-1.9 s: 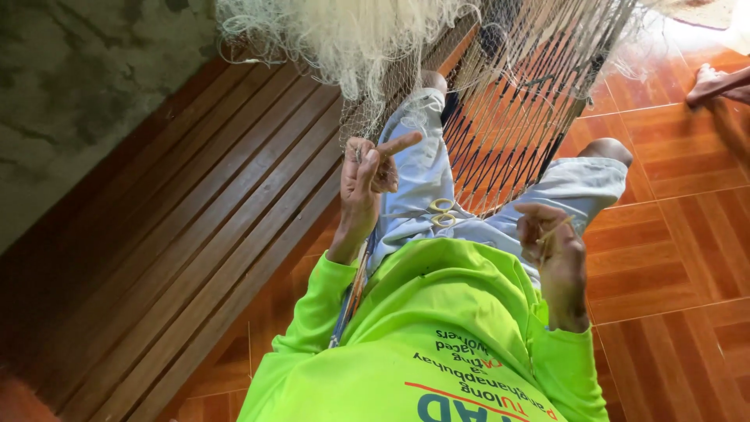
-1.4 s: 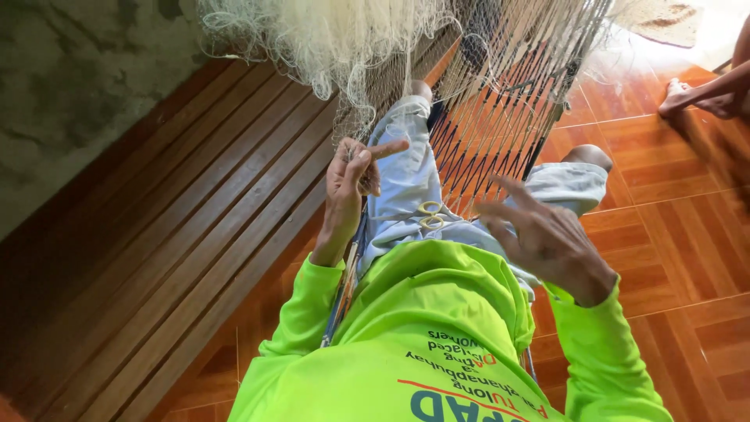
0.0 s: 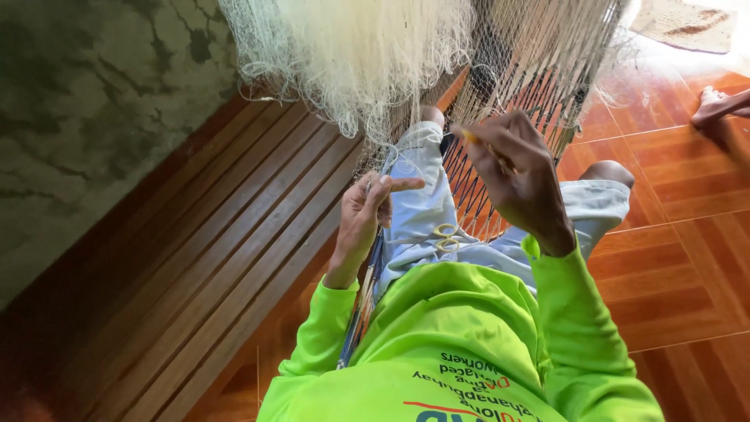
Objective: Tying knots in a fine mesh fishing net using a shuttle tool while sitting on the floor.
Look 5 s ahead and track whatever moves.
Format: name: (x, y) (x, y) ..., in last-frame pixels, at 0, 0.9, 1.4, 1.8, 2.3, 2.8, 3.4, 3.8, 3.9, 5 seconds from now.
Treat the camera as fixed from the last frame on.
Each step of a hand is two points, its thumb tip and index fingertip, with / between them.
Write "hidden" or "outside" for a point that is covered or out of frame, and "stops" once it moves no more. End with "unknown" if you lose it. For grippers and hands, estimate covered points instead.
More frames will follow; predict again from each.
yellow netting shuttle: (490, 150) (445, 239) (513, 252) (513, 261) (455, 216) (438, 210) (424, 204) (418, 198) (416, 202) (455, 226)
white fine mesh fishing net: (354, 61) (367, 66) (367, 58) (364, 65) (366, 58) (361, 46) (361, 57) (365, 59) (367, 61) (363, 71)
left hand: (386, 175)/(405, 197) (401, 173)/(399, 207) (427, 194)/(406, 196) (402, 178)/(390, 189) (403, 173)/(389, 205) (405, 175)/(389, 209) (417, 191)/(400, 208) (419, 191)/(406, 207) (420, 190)/(408, 207) (373, 182)/(367, 193)
right hand: (475, 149)/(454, 133) (442, 235)/(432, 232) (495, 264)/(471, 256) (500, 274)/(485, 260) (455, 218)/(440, 209) (436, 212)/(423, 202) (419, 210)/(419, 187) (406, 204)/(403, 184) (406, 201)/(402, 188) (429, 236)/(426, 209)

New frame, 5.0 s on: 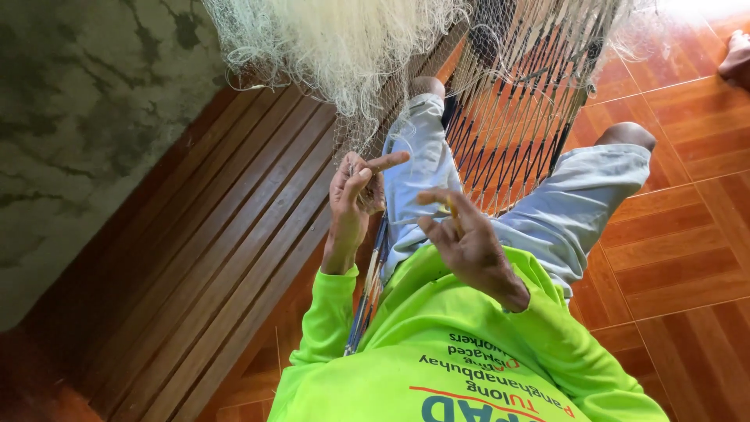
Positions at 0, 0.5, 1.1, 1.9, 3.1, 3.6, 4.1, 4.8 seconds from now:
yellow netting shuttle: (451, 211) (458, 290) (453, 336) (426, 348) (453, 187) (448, 190) (447, 188) (441, 193)
left hand: (364, 170)/(359, 182) (361, 162)/(360, 177) (373, 161)/(363, 170) (373, 158)/(366, 168) (357, 163)/(363, 163) (348, 159)/(359, 160) (360, 163)/(365, 160) (344, 159)/(366, 170)
right hand: (424, 223)/(421, 195) (419, 285)/(405, 284) (414, 346)/(404, 345) (418, 352)/(387, 357) (432, 160)/(424, 160) (428, 161)/(421, 162) (429, 162)/(420, 165) (424, 166)/(413, 169)

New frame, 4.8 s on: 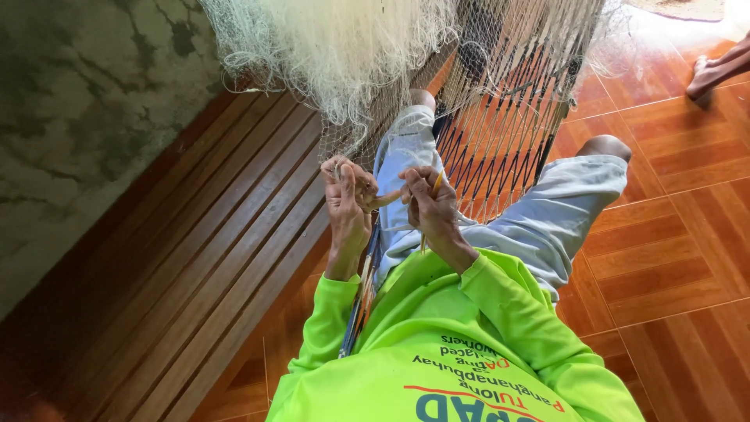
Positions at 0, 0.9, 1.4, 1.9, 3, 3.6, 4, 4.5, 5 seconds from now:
yellow netting shuttle: (432, 199) (433, 200) (431, 199) (432, 200) (429, 202) (439, 196) (491, 218) hidden hidden
white fine mesh fishing net: (335, 54) (335, 55) (334, 54) (335, 54) (336, 60) (333, 58) (325, 64) stops
left hand: (339, 164)/(360, 175) (359, 172)/(368, 172) (352, 170)/(362, 169) (352, 173)/(362, 172) (360, 179)/(365, 183) (354, 177)/(363, 180) (333, 175)/(341, 177) (338, 174)/(343, 179) (330, 169)/(332, 175)
right hand: (416, 173)/(405, 176) (417, 174)/(408, 176) (413, 174)/(404, 176) (414, 173)/(406, 175) (415, 175)/(406, 180) (422, 182)/(409, 181) (518, 196)/(481, 187) (559, 245)/(541, 253) (513, 232)/(513, 233)

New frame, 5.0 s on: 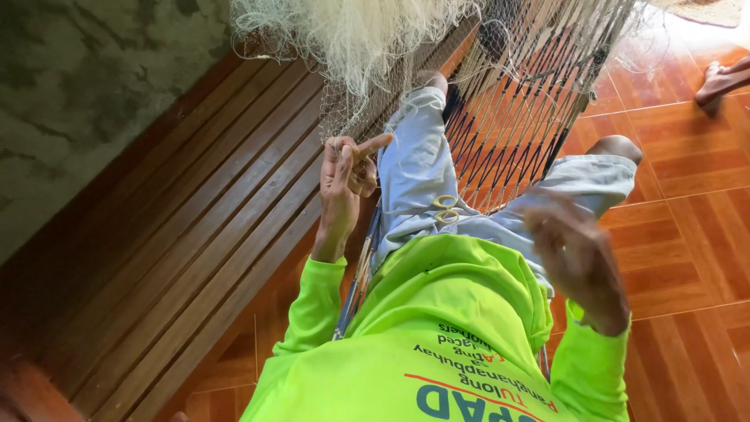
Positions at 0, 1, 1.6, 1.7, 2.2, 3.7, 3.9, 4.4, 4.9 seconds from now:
yellow netting shuttle: hidden (410, 179) (415, 169) (415, 169) (408, 179) (361, 314) (379, 280) (415, 312) (401, 305)
white fine mesh fishing net: (355, 40) (357, 38) (359, 36) (359, 37) (360, 35) (369, 27) (369, 26) (358, 42) (366, 22)
left hand: (348, 148)/(349, 154) (347, 161)/(354, 171) (351, 160)/(357, 169) (352, 160)/(357, 168) (358, 163)/(363, 173) (384, 181)/(371, 168) (386, 188)/(363, 166) (380, 192)/(354, 170) (380, 177)/(359, 167)
right hand: (529, 227)/(530, 228) (417, 183)/(398, 177) (423, 171)/(410, 166) (421, 169)/(408, 164) (413, 182)/(402, 172) (353, 302)/(337, 292) (386, 287)/(358, 265) (402, 336)/(401, 343) (389, 323)/(384, 327)

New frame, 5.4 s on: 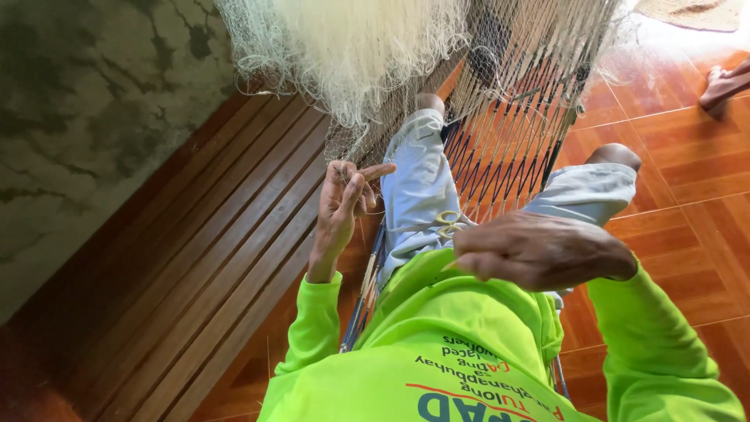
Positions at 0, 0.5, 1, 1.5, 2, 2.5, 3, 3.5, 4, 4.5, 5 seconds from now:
yellow netting shuttle: (463, 261) (436, 220) (412, 183) (409, 193) (405, 219) (506, 214) (446, 221) (468, 235) (504, 244) (506, 269) (497, 284)
right hand: (469, 261)/(489, 270) (449, 149)/(442, 148) (415, 182)/(413, 180) (407, 192)/(403, 190) (387, 218)/(369, 197) (517, 213)/(471, 191) (448, 220)/(442, 228) (446, 255)/(427, 250) (474, 262)/(455, 260) (480, 287)/(455, 287) (471, 298)/(446, 304)

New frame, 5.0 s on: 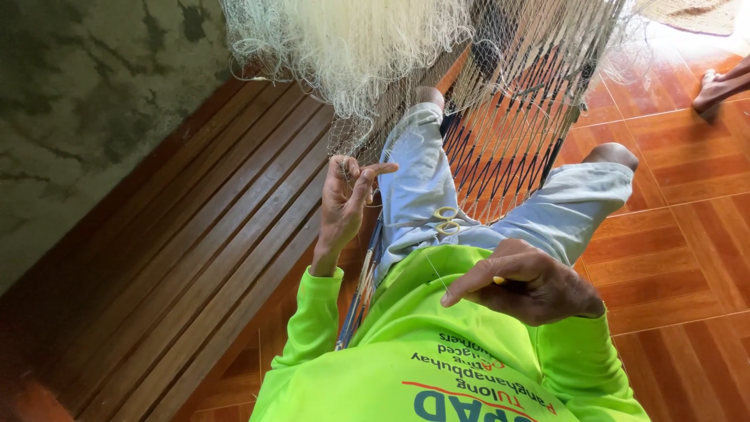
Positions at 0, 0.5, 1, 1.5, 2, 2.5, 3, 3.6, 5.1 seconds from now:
yellow netting shuttle: (500, 280) (457, 293) (448, 253) (442, 226) (442, 144) (421, 192) (479, 258) (478, 165) (415, 192)
left hand: (367, 170)/(358, 176) (379, 181)/(360, 175) (365, 177)/(352, 175) (357, 172)/(355, 170) (363, 178)/(360, 176) (361, 173)/(362, 175) (352, 168)/(355, 171) (367, 172)/(369, 176) (365, 173)/(368, 177)
right hand: (473, 294)/(448, 300) (436, 298)/(406, 309) (416, 236)/(407, 183) (447, 229)/(428, 222) (446, 153)/(449, 153) (431, 193)/(428, 192) (491, 255)/(471, 263) (478, 165)/(470, 169) (418, 193)/(406, 187)

